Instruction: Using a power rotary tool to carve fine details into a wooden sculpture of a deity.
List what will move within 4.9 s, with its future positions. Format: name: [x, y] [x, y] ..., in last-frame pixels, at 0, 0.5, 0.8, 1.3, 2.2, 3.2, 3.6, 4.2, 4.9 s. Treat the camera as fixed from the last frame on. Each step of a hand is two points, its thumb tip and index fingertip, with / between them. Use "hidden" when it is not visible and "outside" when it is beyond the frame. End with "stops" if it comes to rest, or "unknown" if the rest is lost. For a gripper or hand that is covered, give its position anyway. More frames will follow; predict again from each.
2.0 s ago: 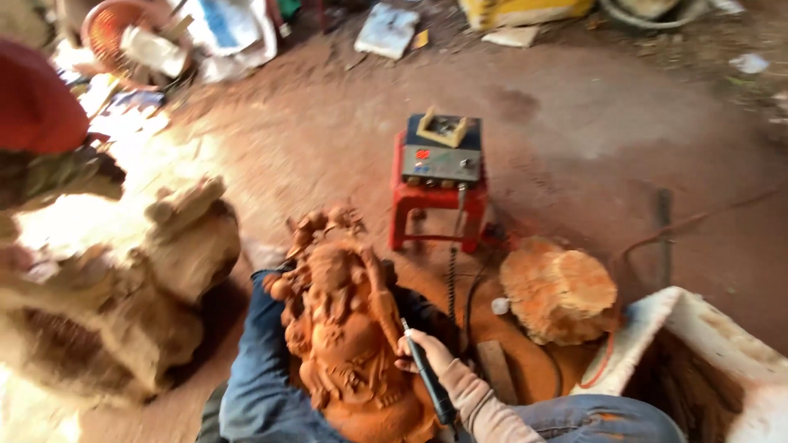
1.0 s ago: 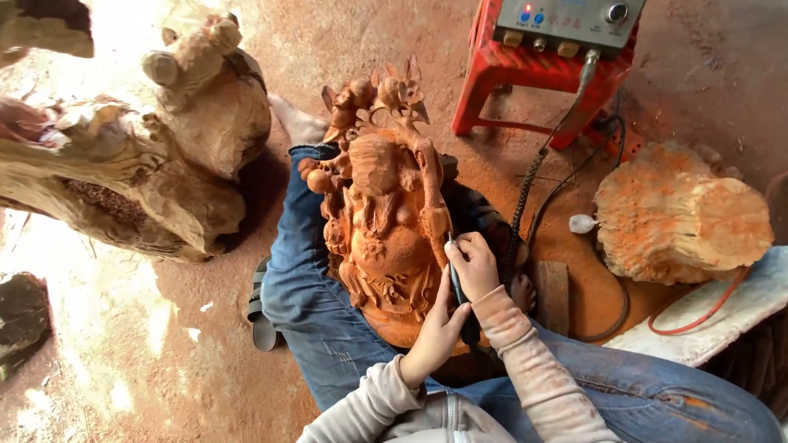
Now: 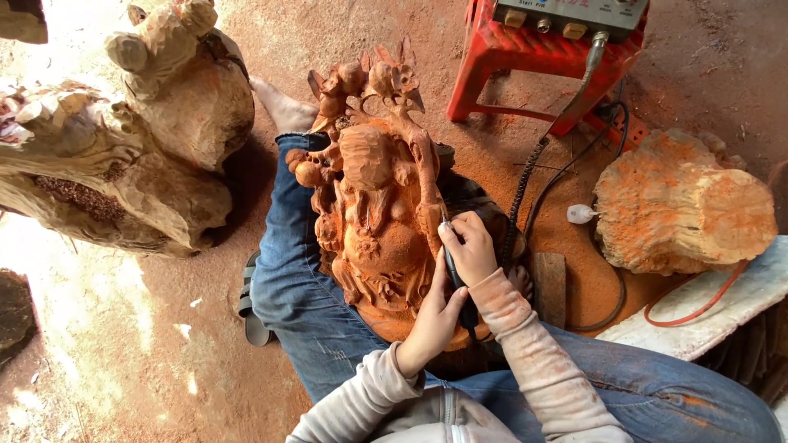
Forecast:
black rotary carving tool: [457, 276] [456, 286] [449, 285] [431, 285] [418, 286] [409, 278] [404, 278] [392, 278] [384, 264]
left hand: [463, 283]/[439, 243] [462, 298]/[442, 258] [458, 305]/[444, 262] [442, 298]/[427, 260] [432, 300]/[423, 255] [425, 294]/[416, 256] [417, 296]/[411, 257] [396, 303]/[399, 254] [389, 281]/[400, 238]
right hand: [441, 227]/[449, 242] [442, 238]/[447, 249] [443, 243]/[442, 252] [436, 240]/[427, 262] [428, 246]/[419, 264] [426, 246]/[417, 263] [421, 249]/[413, 265] [415, 252]/[392, 259] [410, 243]/[399, 251]

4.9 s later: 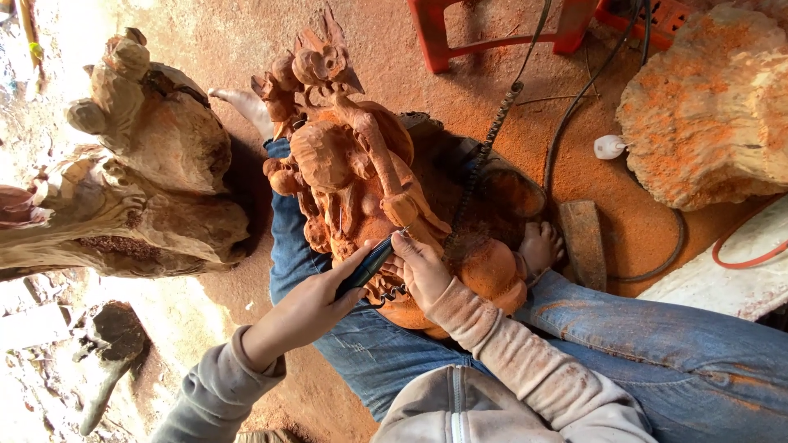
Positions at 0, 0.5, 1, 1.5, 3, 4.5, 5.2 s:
black rotary carving tool: [364, 268] [370, 275] [378, 270] [399, 277] [409, 290] [429, 280] [405, 275]
left hand: [359, 292]/[369, 241] [365, 301]/[374, 245] [371, 302]/[380, 244] [401, 307]/[393, 253] [408, 320]/[398, 265] [406, 313]/[400, 270] [375, 305]/[380, 262]
right hand: [395, 235]/[388, 245] [397, 236]/[382, 244] [409, 235]/[386, 239] [417, 235]/[397, 248] [419, 250]/[420, 266] [442, 235]/[452, 252] [441, 230]/[435, 244]

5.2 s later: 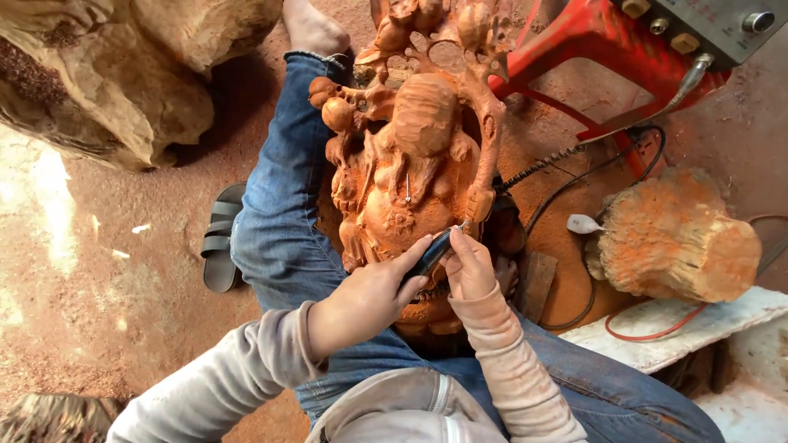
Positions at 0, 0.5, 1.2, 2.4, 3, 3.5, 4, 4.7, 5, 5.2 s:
black rotary carving tool: [426, 258] [427, 257] [431, 276] [482, 281] [475, 270] [475, 270] [483, 268] [495, 258] stops
left hand: [420, 277]/[426, 237] [421, 275]/[427, 235] [427, 299]/[429, 252] [492, 309]/[480, 256] [484, 301]/[464, 254] [482, 300]/[462, 253] [486, 300]/[468, 252] [503, 286]/[473, 238] [499, 287]/[469, 241] [498, 289]/[468, 243]
right hand: [458, 231]/[444, 241] [456, 229]/[441, 238] [433, 302]/[422, 305] [479, 244]/[476, 250] [472, 238]/[473, 246] [473, 237]/[474, 248] [477, 236]/[477, 248] [483, 218]/[484, 239] [480, 222]/[483, 242] [478, 225]/[482, 244]

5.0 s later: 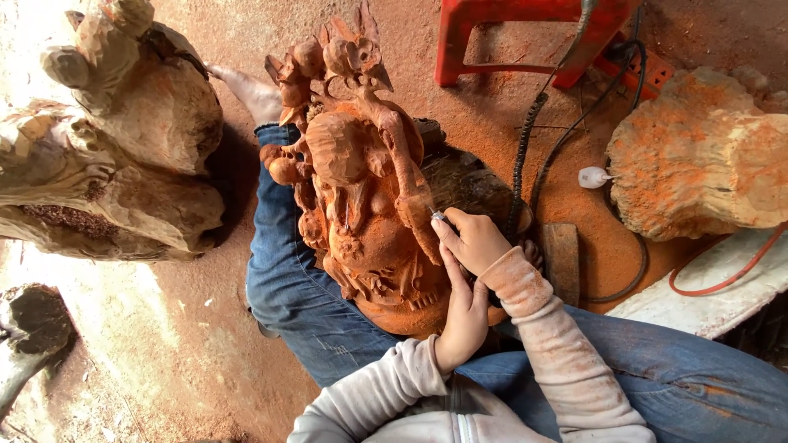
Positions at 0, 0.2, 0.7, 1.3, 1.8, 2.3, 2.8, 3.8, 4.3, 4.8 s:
black rotary carving tool: [464, 251] [465, 253] [461, 262] [459, 256] [454, 273] [439, 283] [435, 278] [403, 276] [403, 274] [410, 273]
left hand: [481, 277]/[435, 242] [481, 279]/[436, 243] [482, 288]/[446, 253] [476, 278]/[431, 242] [472, 293]/[433, 253] [449, 299]/[429, 257] [449, 296]/[426, 255] [415, 294]/[393, 252] [415, 294]/[390, 250] [421, 292]/[402, 246]
right hand: [435, 221]/[453, 237] [435, 224]/[454, 238] [439, 232]/[452, 245] [431, 221]/[449, 238] [435, 236]/[448, 250] [430, 235]/[435, 249] [423, 232]/[431, 248] [392, 227]/[402, 248] [392, 226]/[400, 248] [408, 223]/[412, 249]

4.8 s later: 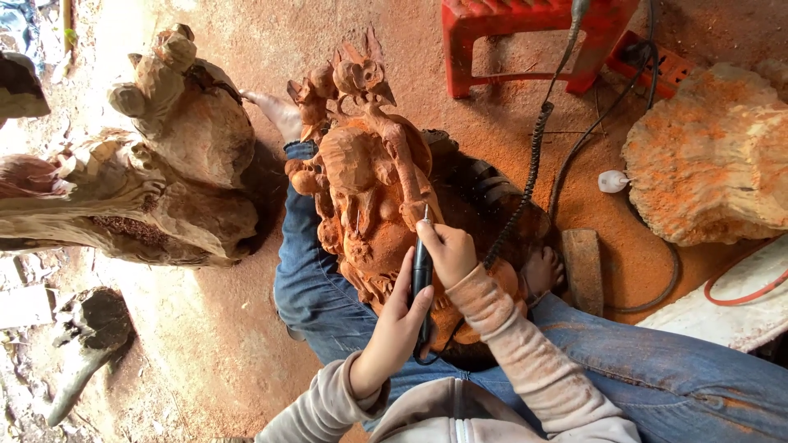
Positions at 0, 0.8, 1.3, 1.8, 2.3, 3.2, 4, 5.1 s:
black rotary carving tool: [421, 274] [426, 279] [446, 277] [449, 277] [416, 282] [433, 284] [434, 292] [429, 279]
left hand: [429, 291]/[413, 248] [432, 302]/[411, 253] [454, 295]/[430, 246] [455, 296]/[431, 246] [421, 299]/[408, 259] [437, 299]/[426, 258] [435, 317]/[428, 272] [409, 306]/[409, 267]
right hand: [420, 227]/[425, 252] [417, 233]/[424, 257] [435, 223]/[440, 251] [438, 223]/[442, 251] [414, 243]/[421, 260] [435, 241]/[443, 267] [445, 252]/[447, 274] [440, 240]/[456, 265]

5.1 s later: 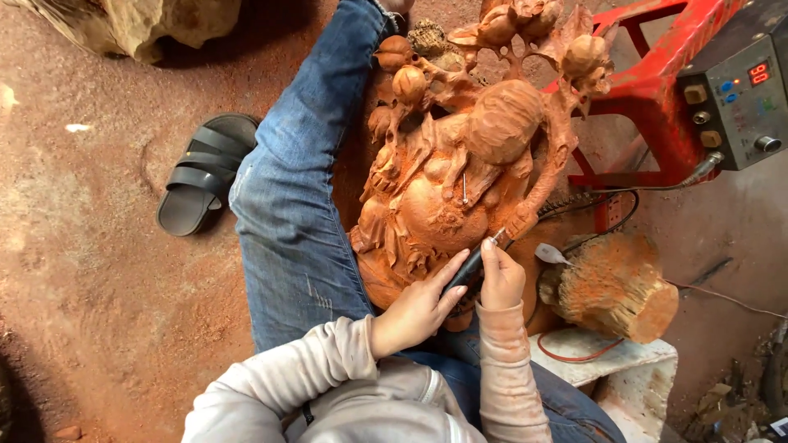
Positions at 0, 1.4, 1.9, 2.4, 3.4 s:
black rotary carving tool: [465, 269] [455, 256] [457, 254] [460, 252] [472, 294]
left hand: [462, 290]/[468, 252] [450, 271]/[457, 239] [457, 268]/[464, 237] [460, 269]/[466, 236] [465, 327]/[480, 275]
right hand: [487, 241]/[476, 267] [481, 239]/[466, 249] [479, 239]/[464, 250] [481, 236]/[466, 249] [492, 277]/[469, 284]

